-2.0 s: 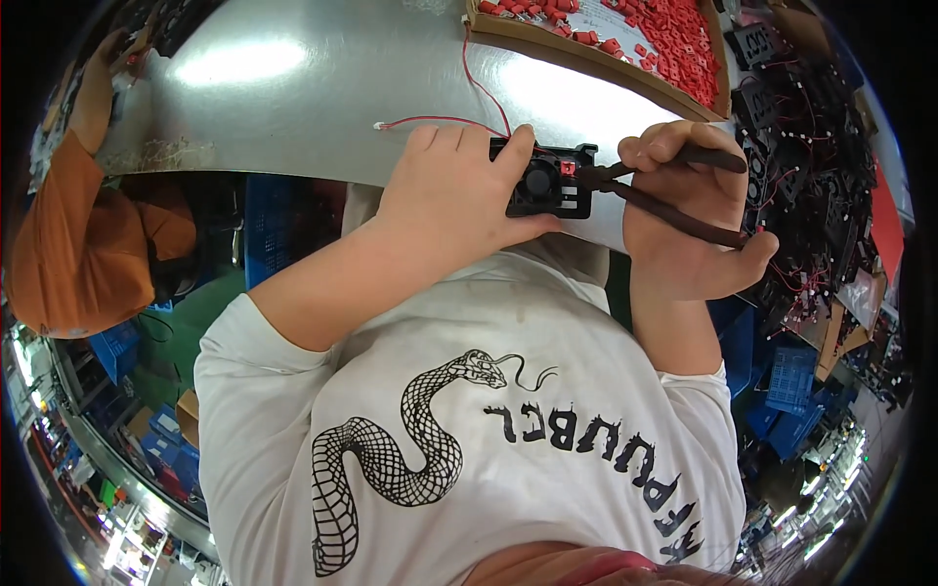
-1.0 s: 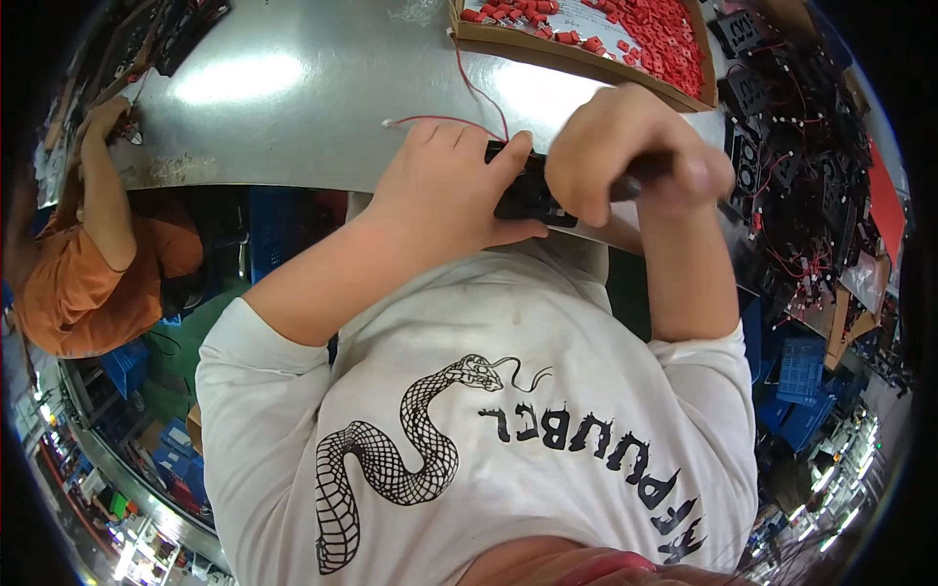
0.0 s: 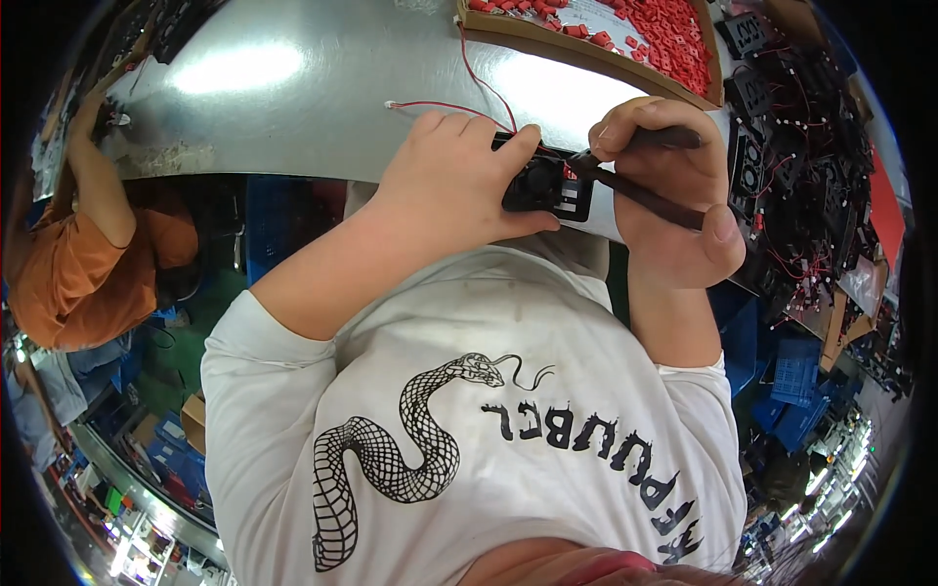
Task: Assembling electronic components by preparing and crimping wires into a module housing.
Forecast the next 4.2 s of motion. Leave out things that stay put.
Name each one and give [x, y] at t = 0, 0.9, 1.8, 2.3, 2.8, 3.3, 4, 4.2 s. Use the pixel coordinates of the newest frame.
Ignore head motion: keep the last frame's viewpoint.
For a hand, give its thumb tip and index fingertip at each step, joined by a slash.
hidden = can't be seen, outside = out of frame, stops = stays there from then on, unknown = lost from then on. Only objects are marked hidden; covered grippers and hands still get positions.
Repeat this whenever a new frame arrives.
dark-handled cutting pliers: [623, 176] [644, 169] [639, 204] [634, 204] [626, 201] [639, 169] [616, 117] [632, 133]
right hand: [730, 221]/[626, 101] [784, 212]/[712, 98] [743, 354]/[730, 196] [753, 308]/[716, 163] [745, 303]/[701, 147] [769, 189]/[709, 113] [561, 181]/[569, 126] [573, 163]/[576, 136]

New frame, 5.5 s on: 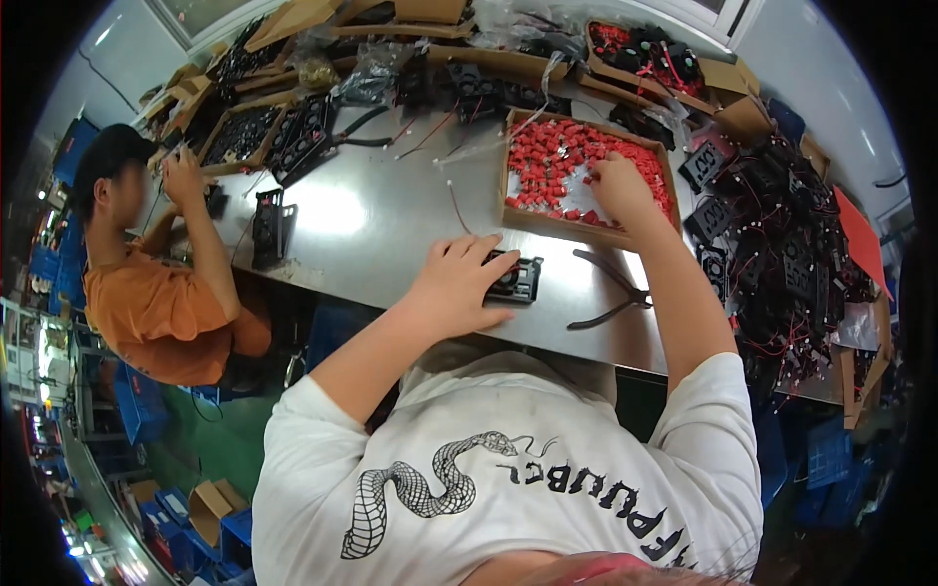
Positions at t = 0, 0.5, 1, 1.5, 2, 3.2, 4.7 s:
black fan housing with wires: [506, 278] [522, 289] [532, 297] [529, 300] [535, 305] [542, 303] [547, 304]
left hand: [503, 299]/[502, 249] [523, 325]/[512, 256] [535, 323]/[519, 263] [534, 329]/[526, 265] [534, 330]/[532, 271] [542, 335]/[536, 274] [545, 333]/[540, 272]
right hand: [594, 183]/[594, 172] [559, 290]/[557, 268] [565, 299]/[576, 289] [562, 299]/[562, 282] [564, 298]/[563, 287] [601, 217]/[593, 210] [588, 333]/[594, 261]

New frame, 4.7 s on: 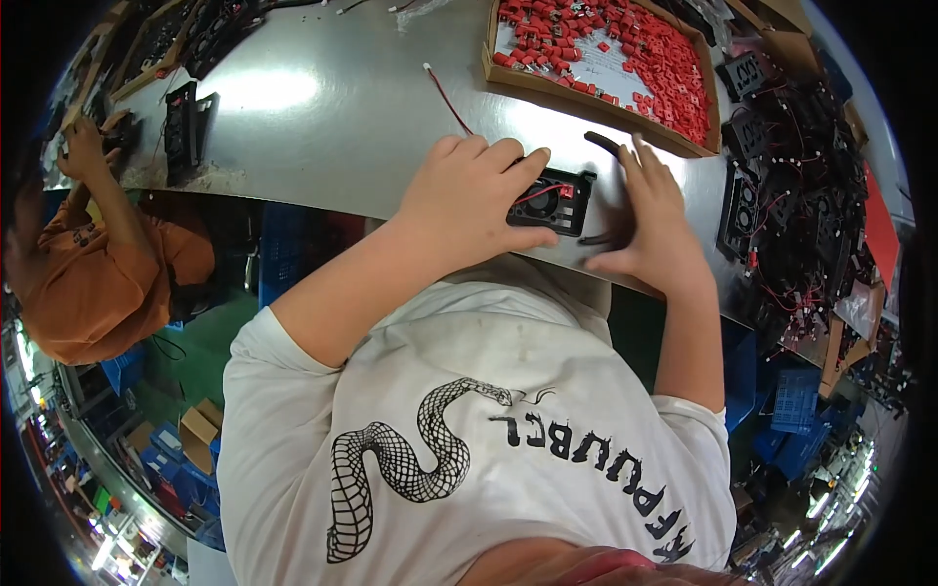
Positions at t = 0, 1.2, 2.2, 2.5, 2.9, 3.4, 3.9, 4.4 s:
dark-handled cutting pliers: [616, 168] [642, 195] [645, 196] [656, 208] [646, 216] [649, 224] [643, 225] [638, 221]
left hand: [541, 238]/[539, 157] [544, 233]/[547, 159] [543, 239]/[551, 160] [551, 250]/[551, 164] stops
right hand: [594, 242]/[614, 153] [744, 195]/[638, 164] [731, 190]/[642, 168] [777, 266]/[707, 155] [766, 285]/[702, 164] [750, 297]/[677, 200] [746, 318]/[654, 157] [712, 305]/[628, 172]

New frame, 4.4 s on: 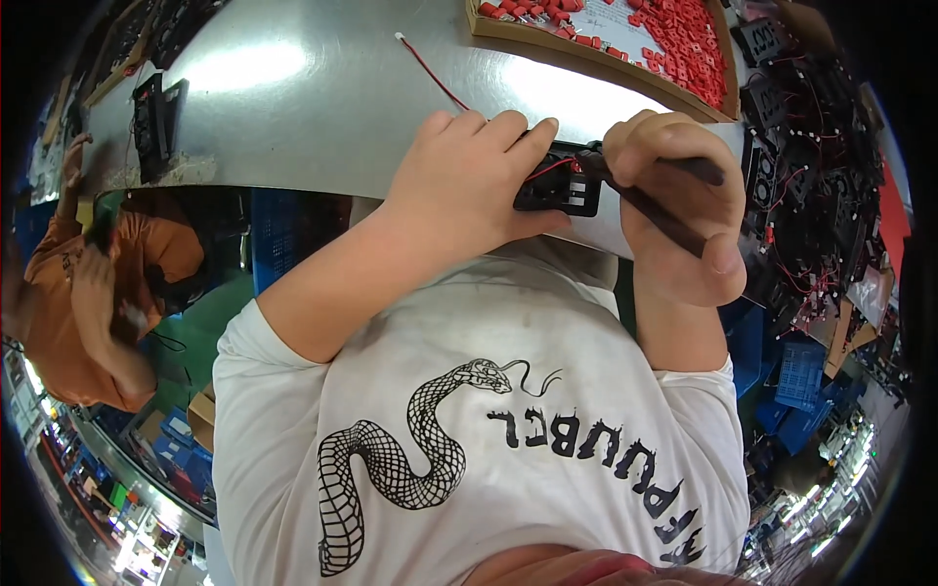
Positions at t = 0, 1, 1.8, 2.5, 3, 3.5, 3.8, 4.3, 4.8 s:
dark-handled cutting pliers: [645, 196] [653, 182] [654, 232] [686, 224] [644, 165] stops
black fan housing with wires: [554, 177] [553, 183] [560, 177] [550, 180] [289, 271] [307, 241] hidden hidden hidden
black fan housing with wires: [759, 173] [759, 173] [759, 173] [759, 173] [773, 177] [780, 192] [605, 165] [518, 169] [501, 159]
left hand: [548, 218]/[549, 131] [546, 223]/[559, 133] [555, 218]/[558, 130] [533, 227]/[540, 133] [298, 279]/[290, 258] [317, 241]/[310, 230] [533, 280]/[574, 278] [484, 203]/[522, 124] [498, 198]/[510, 119]
right hand: [727, 301]/[634, 139] [787, 271]/[730, 108] [713, 385]/[737, 244] [744, 370]/[764, 232] [721, 170]/[765, 160] [731, 207]/[793, 187] [604, 229]/[625, 119] [632, 30]/[615, 2] outside

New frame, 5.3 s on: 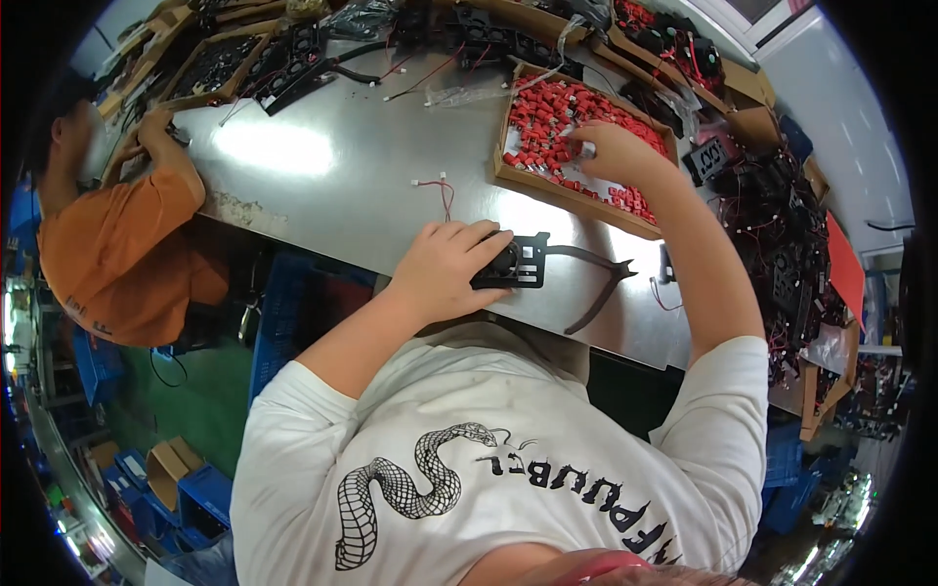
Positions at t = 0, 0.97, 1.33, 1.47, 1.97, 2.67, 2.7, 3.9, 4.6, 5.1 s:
black fan housing with wires: [509, 261] [515, 288] [505, 285] [510, 288] [518, 297] stops
small red connector: [580, 149] [538, 279] [524, 277] [528, 278] [533, 282] [539, 287] [538, 286] hidden hidden hidden
left hand: [497, 293]/[505, 236] [513, 326]/[518, 255] [503, 314]/[511, 256] [502, 317]/[513, 260] [513, 322]/[526, 266] [512, 326]/[522, 270] [511, 326]/[522, 269] [520, 324]/[527, 268] stops
right hand: [591, 157]/[566, 136] [549, 295]/[563, 277] [545, 296]/[552, 268] [565, 293]/[567, 263] [547, 294]/[545, 277] [595, 188]/[590, 173] [598, 182]/[593, 167] [557, 296]/[550, 283] stops

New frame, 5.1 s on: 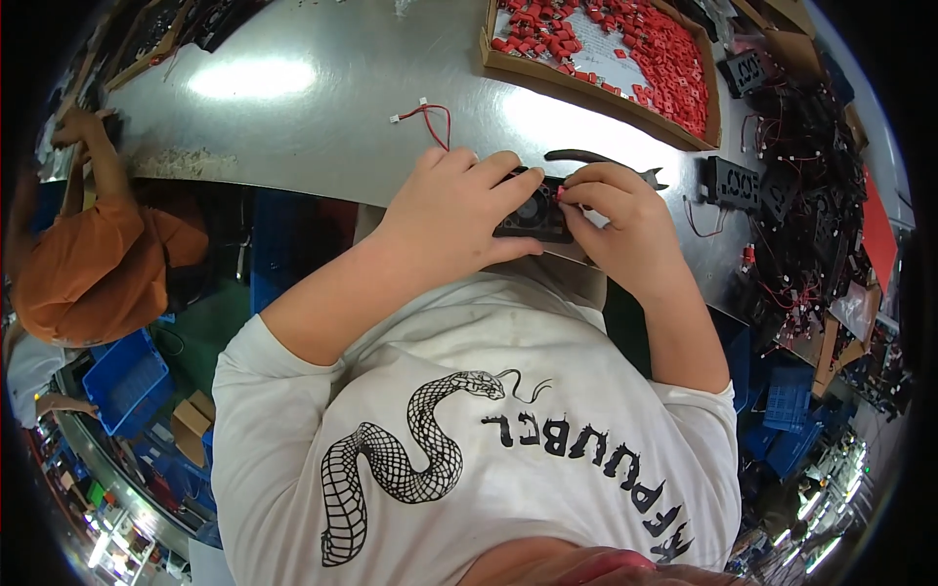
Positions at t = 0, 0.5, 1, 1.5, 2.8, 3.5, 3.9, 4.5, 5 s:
dark-handled cutting pliers: [616, 166] [616, 166] [616, 166] [692, 226] [665, 197] [637, 218] [652, 211] [624, 224] [635, 223]
black fan housing with wires: [531, 207] [531, 208] [529, 208] [528, 207] [541, 208] [546, 212] [544, 220] [548, 223] [541, 217]
small red plastic cap: [561, 192] [556, 195] [553, 198] [548, 196] [563, 196] [564, 200] [567, 213] stops
left hand: [527, 247]/[534, 178] [526, 247]/[533, 180] [523, 247]/[529, 179] [517, 243]/[526, 175] [530, 246]/[544, 179] stops
right hand: [570, 211]/[564, 197] [574, 211]/[563, 198] [577, 236]/[568, 184] [695, 273]/[669, 212] [739, 236]/[624, 183] [747, 272]/[660, 183] [734, 263]/[600, 218] [722, 285]/[616, 164] [742, 277]/[622, 195]

